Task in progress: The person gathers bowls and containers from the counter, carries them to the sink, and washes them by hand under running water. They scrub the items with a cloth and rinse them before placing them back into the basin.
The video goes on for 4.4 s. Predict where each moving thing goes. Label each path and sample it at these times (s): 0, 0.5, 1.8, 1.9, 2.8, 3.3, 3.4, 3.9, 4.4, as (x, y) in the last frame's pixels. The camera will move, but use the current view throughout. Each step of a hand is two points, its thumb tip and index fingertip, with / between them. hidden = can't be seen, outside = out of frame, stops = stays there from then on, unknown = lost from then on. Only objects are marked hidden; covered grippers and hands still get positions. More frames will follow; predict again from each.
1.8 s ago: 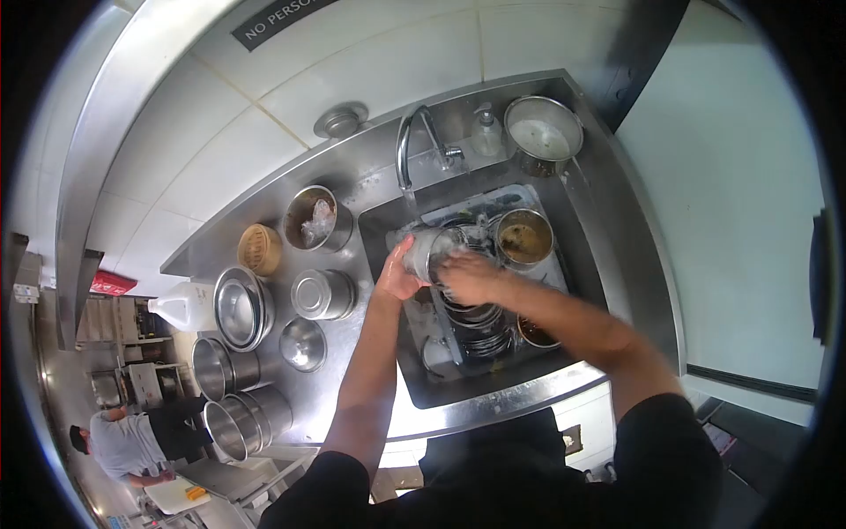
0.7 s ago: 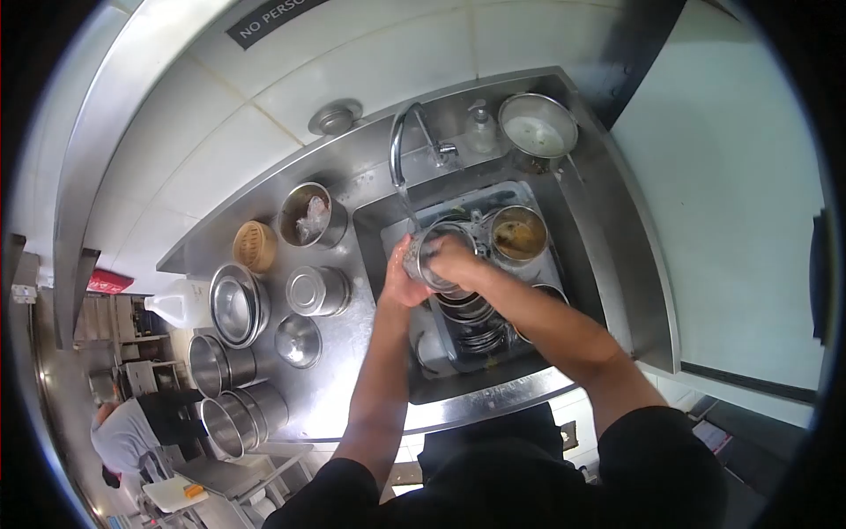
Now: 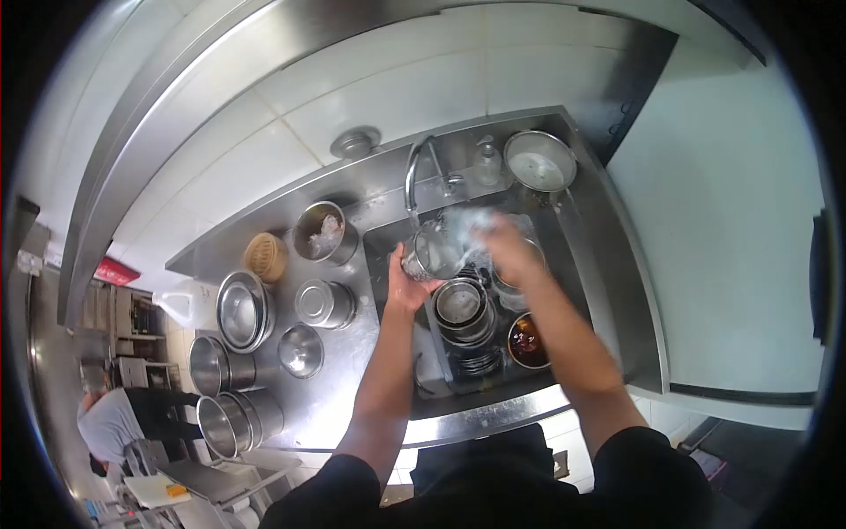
small steel cup: (432, 251) (426, 236) (400, 226) (405, 238) (407, 258) (311, 292) stops
blue-white scrubbing cloth: (467, 230) (537, 167) (537, 167) (537, 167) (537, 167) (525, 159) (524, 162) (539, 230) (464, 284)
left hand: (399, 244)/(429, 237) (401, 218)/(415, 230) (388, 237)/(374, 222) (399, 250)/(393, 244) (419, 268)/(377, 229) (335, 299)/(285, 286) (335, 294)/(286, 282) (494, 310)/(474, 322) (468, 302)/(465, 288)
right hand: (470, 230)/(465, 222) (407, 235)/(415, 246) (411, 240)/(409, 241) (415, 250)/(416, 237) (449, 273)/(438, 246) (531, 164)/(538, 149) (531, 161)/(540, 145) (535, 227)/(546, 215) (466, 294)/(467, 275)

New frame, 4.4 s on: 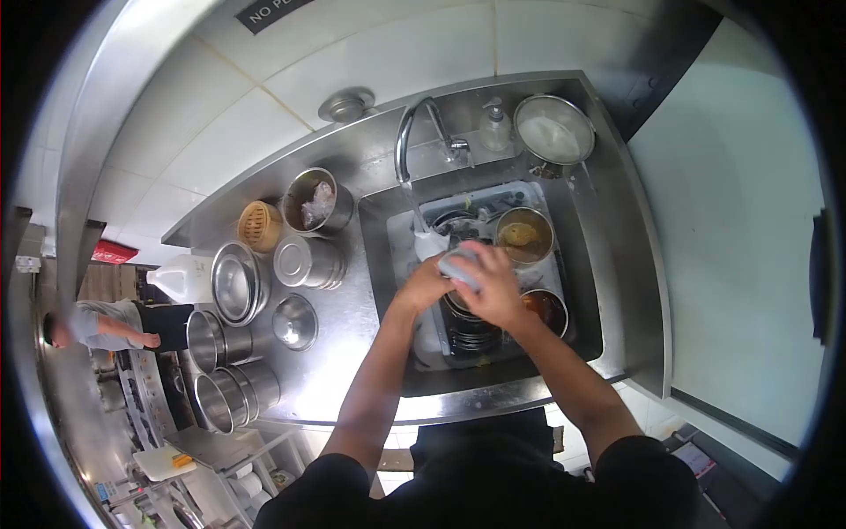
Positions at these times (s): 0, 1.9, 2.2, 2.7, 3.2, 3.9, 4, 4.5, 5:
small steel cup: (456, 268) (434, 288) (440, 276) (435, 214) (411, 218) (413, 232) (407, 227) (403, 207) (433, 225)
blue-white scrubbing cloth: (460, 267) hidden hidden (545, 125) (545, 135) stops
left hand: (466, 281)/(465, 264) (423, 301)/(419, 271) (402, 263)/(434, 263) (389, 210)/(422, 205) (388, 195)/(398, 201) (405, 203)/(416, 215) (402, 220)/(408, 220) (387, 220)/(370, 205) (415, 200)/(412, 193)
right hand: (462, 276)/(464, 255) (423, 313)/(424, 299) (447, 269)/(441, 259) (550, 141)/(549, 122) (404, 196)/(398, 197) (403, 233)/(409, 228) (403, 231)/(404, 219) (416, 218)/(420, 216) (445, 203)/(431, 183)

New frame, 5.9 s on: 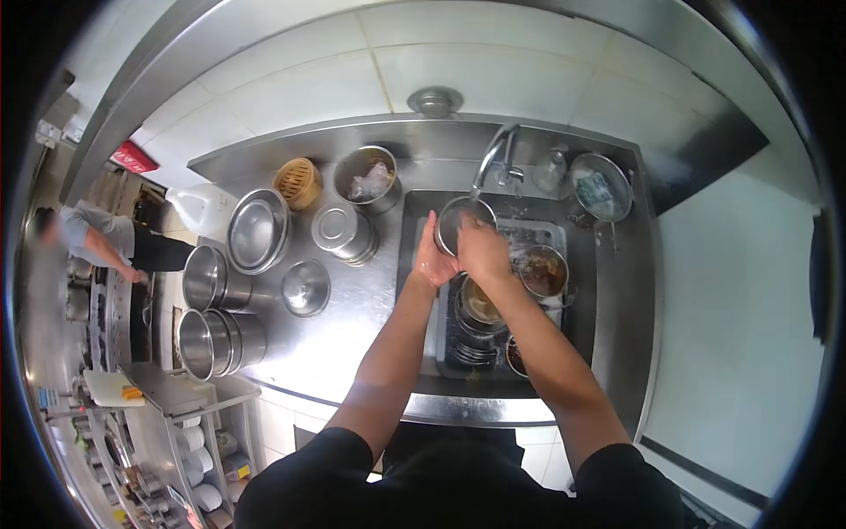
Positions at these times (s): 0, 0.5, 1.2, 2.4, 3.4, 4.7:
small steel cup: (464, 225) (472, 235) (480, 212) (328, 222) stops
blue-white scrubbing cloth: (594, 190) (594, 190) (594, 190) (594, 190) (525, 285) (495, 269)
wide steel canister: (481, 302) (481, 302) (481, 302) (481, 302) (506, 312) (509, 273)
left hand: (432, 212)/(469, 216) (441, 216)/(476, 223) (469, 203)/(470, 197) (357, 232)/(320, 200) (505, 312)/(508, 305) (500, 265)/(473, 245)
right hand: (468, 234)/(472, 219) (467, 246)/(464, 231) (494, 239)/(493, 238) (603, 203)/(608, 198) (522, 283)/(524, 258) (478, 291)/(483, 288)

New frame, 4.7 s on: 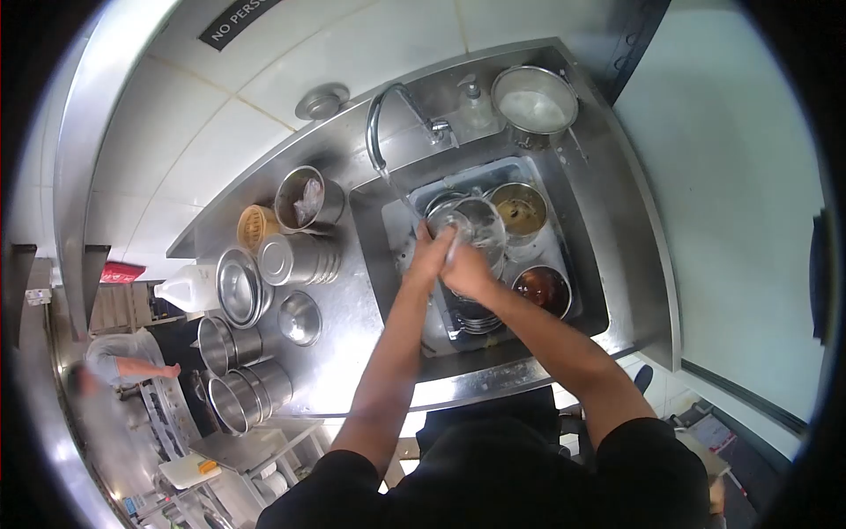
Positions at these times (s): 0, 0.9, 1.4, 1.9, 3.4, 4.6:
blue-white scrubbing cloth: (453, 234) (448, 241) (444, 245) (519, 106) stops
wide steel canister: (471, 231) (471, 240) (446, 224) (397, 189) (409, 221) (382, 193)
left hand: (452, 229)/(426, 217) (438, 231)/(437, 224) (416, 213)/(408, 207) (398, 155)/(388, 161) (377, 211)/(376, 195) (362, 209)/(346, 188)
right hand: (444, 263)/(452, 257) (451, 245)/(453, 244) (453, 252)/(443, 246) (397, 188)/(406, 173) (368, 197)/(376, 180) (399, 189)/(381, 161)

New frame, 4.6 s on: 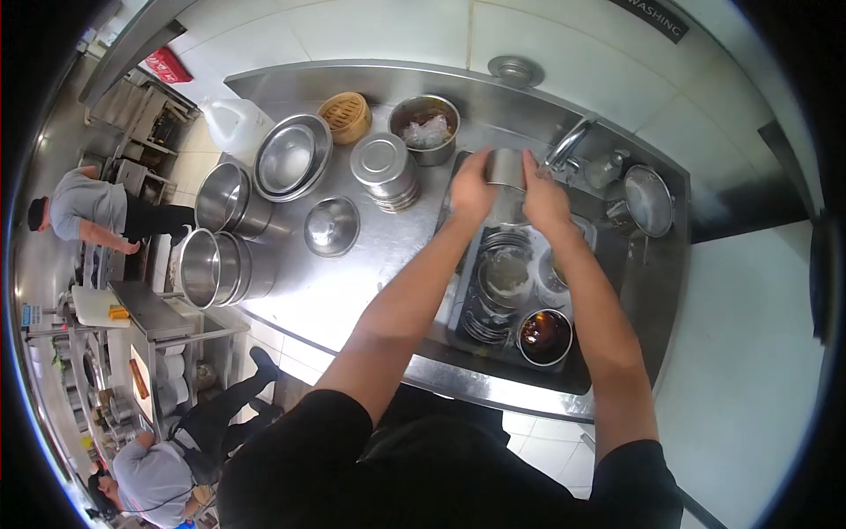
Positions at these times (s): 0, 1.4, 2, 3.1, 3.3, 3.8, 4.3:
blue-white scrubbing cloth: (642, 200) (642, 200) (642, 200) (623, 257) (581, 272) (588, 253) hidden
wide steel canister: (506, 177) (417, 270) (322, 298) (333, 297) stops
steel canister with yellow residue: (555, 270) (555, 270) (555, 270) (551, 248) (500, 204) (520, 253) (522, 254)
left hand: (489, 178)/(488, 152) (402, 298)/(384, 261) (304, 317)/(301, 294) (559, 274)/(553, 264) (519, 248)/(513, 236) (514, 246)/(517, 239) (511, 269)/(520, 252)
right hand: (529, 187)/(530, 155) (446, 298)/(419, 272) (352, 330)/(325, 318) (625, 263)/(637, 245) (587, 277)/(598, 261) (585, 259)/(596, 243) (549, 244)/(535, 237)

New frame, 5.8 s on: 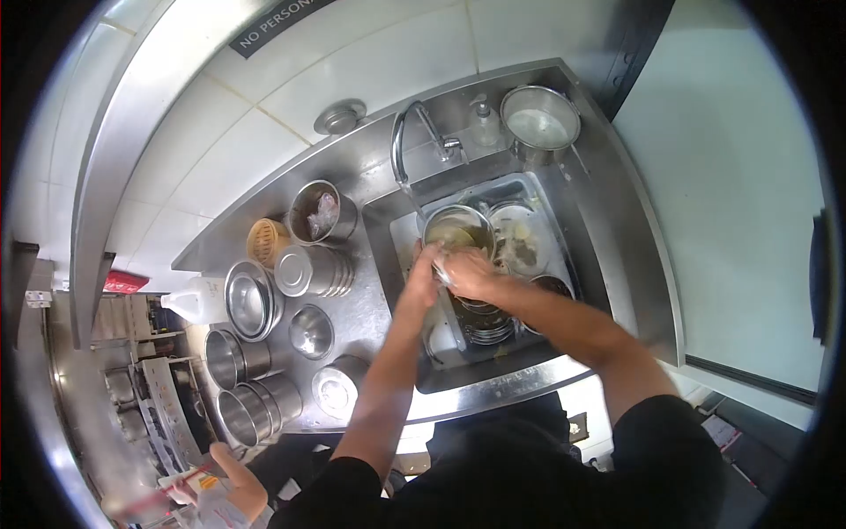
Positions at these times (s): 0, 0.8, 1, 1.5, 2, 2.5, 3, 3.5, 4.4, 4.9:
blue-white scrubbing cloth: (446, 262) (448, 254) (469, 219) (527, 118) (534, 125) stops
steel canister with yellow residue: (457, 238) (456, 249) (449, 246) (444, 202) (404, 195) (440, 214) (402, 237) (402, 227) (430, 222) (369, 291)
left hand: (434, 242)/(423, 236) (432, 245)/(428, 238) (422, 240)/(419, 236) (428, 183)/(425, 188) (392, 194)/(379, 186) (383, 193)/(401, 196) (379, 196)/(391, 199) (381, 220)/(370, 216) (393, 234)/(399, 218) (398, 322)/(344, 270)
right hand: (456, 281)/(447, 265) (456, 253)/(458, 253) (437, 261)/(439, 254) (521, 132)/(529, 114) (420, 169)/(406, 169) (459, 204)/(441, 207) (426, 223)/(421, 227) (420, 206)/(424, 203) (461, 213)/(452, 175) (433, 327)/(425, 250)

